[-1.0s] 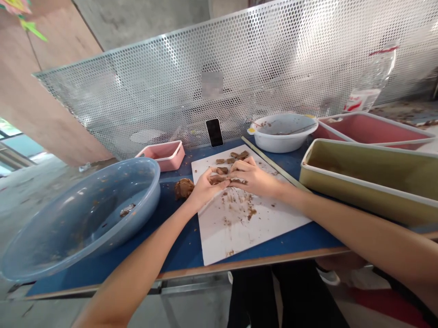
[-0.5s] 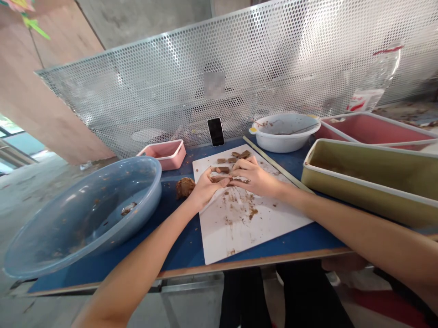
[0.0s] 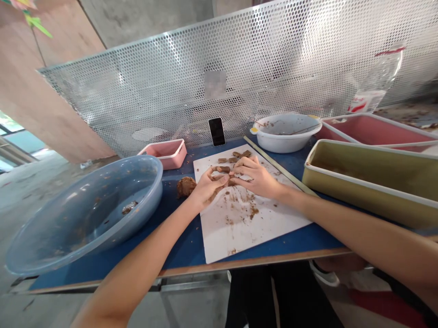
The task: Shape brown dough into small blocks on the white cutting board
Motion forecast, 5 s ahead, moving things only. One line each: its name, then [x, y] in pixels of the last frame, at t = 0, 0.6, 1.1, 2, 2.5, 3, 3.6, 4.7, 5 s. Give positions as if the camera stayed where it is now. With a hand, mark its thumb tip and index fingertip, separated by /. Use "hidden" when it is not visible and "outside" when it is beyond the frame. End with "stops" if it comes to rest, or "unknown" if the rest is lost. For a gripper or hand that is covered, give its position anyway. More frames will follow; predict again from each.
left hand: [231, 177]/[220, 172] [228, 173]/[219, 171] [234, 178]/[226, 173] [234, 180]/[228, 172] [229, 176]/[228, 174] [227, 176]/[227, 174] [230, 174]/[229, 177] [234, 176]/[235, 179] [234, 175]/[234, 178]
right hand: [231, 178]/[229, 177] [234, 169]/[235, 170] [232, 172]/[236, 174] [231, 177]/[233, 175] [230, 178]/[233, 177] [231, 176]/[236, 182] [230, 180]/[234, 177] [233, 176]/[230, 175] [232, 175]/[229, 174]

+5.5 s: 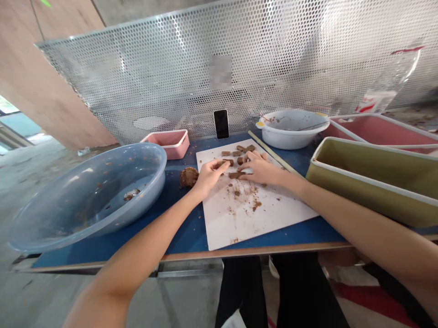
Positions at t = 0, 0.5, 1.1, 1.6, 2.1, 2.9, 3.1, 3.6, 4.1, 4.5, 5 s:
left hand: [232, 162]/[230, 165] [232, 162]/[230, 166] [235, 180]/[233, 180] [236, 185]/[237, 183] [237, 185]/[237, 183] [235, 185]/[237, 183] [236, 185]/[237, 182] [233, 184]/[233, 182] stops
right hand: [238, 178]/[237, 173] [238, 178]/[237, 173] [245, 166]/[239, 172] [244, 167]/[241, 173] [251, 161]/[243, 163] [237, 156]/[240, 172] [236, 157]/[239, 172] [233, 159]/[236, 173] [231, 161]/[232, 173] [230, 163]/[230, 173] [232, 161]/[230, 170]

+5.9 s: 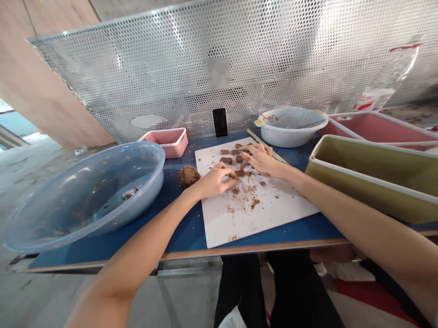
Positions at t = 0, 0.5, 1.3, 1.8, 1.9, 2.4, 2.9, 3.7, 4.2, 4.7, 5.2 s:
left hand: [235, 181]/[237, 181] [237, 181]/[237, 180] [236, 182]/[237, 181] [233, 179]/[234, 179] [233, 178]/[232, 177] [225, 165]/[226, 168] [223, 162]/[223, 165] [205, 148]/[208, 151] [194, 146]/[202, 153] [198, 147]/[204, 156] [200, 148]/[205, 158]
right hand: [240, 154]/[236, 163] [242, 166]/[231, 159] [242, 164]/[237, 166] [241, 168]/[238, 173] [242, 170]/[239, 176] [241, 174]/[235, 177] [236, 179]/[229, 177] [235, 174]/[230, 173] unknown

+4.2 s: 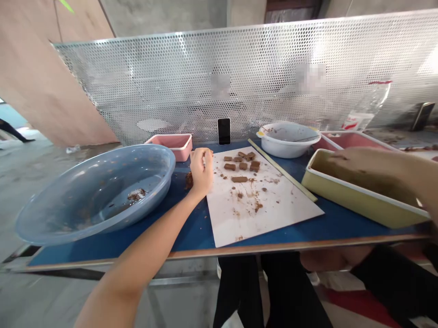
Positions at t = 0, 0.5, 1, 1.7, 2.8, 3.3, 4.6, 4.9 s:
left hand: [208, 151]/[212, 157] [211, 152]/[214, 161] [213, 153]/[214, 163] stops

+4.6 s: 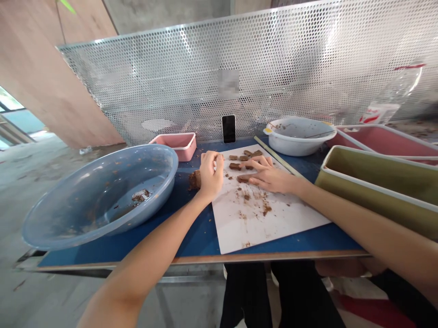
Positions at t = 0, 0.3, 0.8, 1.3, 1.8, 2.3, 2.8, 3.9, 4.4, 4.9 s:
right hand: [248, 181]/[239, 181] [249, 182]/[241, 183] [247, 181]/[240, 181] [252, 178]/[242, 177] [255, 177]/[250, 180] [254, 180]/[243, 176] [256, 185]/[251, 184] [250, 186]/[242, 183] stops

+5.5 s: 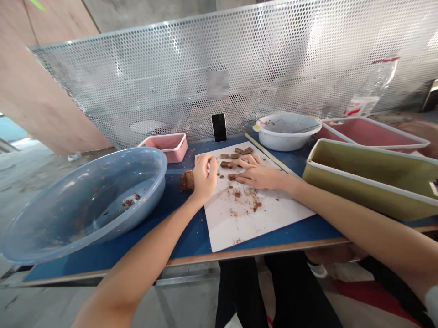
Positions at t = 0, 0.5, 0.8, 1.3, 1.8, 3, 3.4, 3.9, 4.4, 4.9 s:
right hand: [237, 180]/[236, 184] [237, 179]/[233, 182] [237, 179]/[234, 180] [239, 179]/[233, 177] [246, 174]/[245, 178] [247, 178]/[248, 184] [246, 177]/[243, 180] [245, 179]/[241, 182] [245, 183]/[239, 182] [243, 185]/[235, 182]

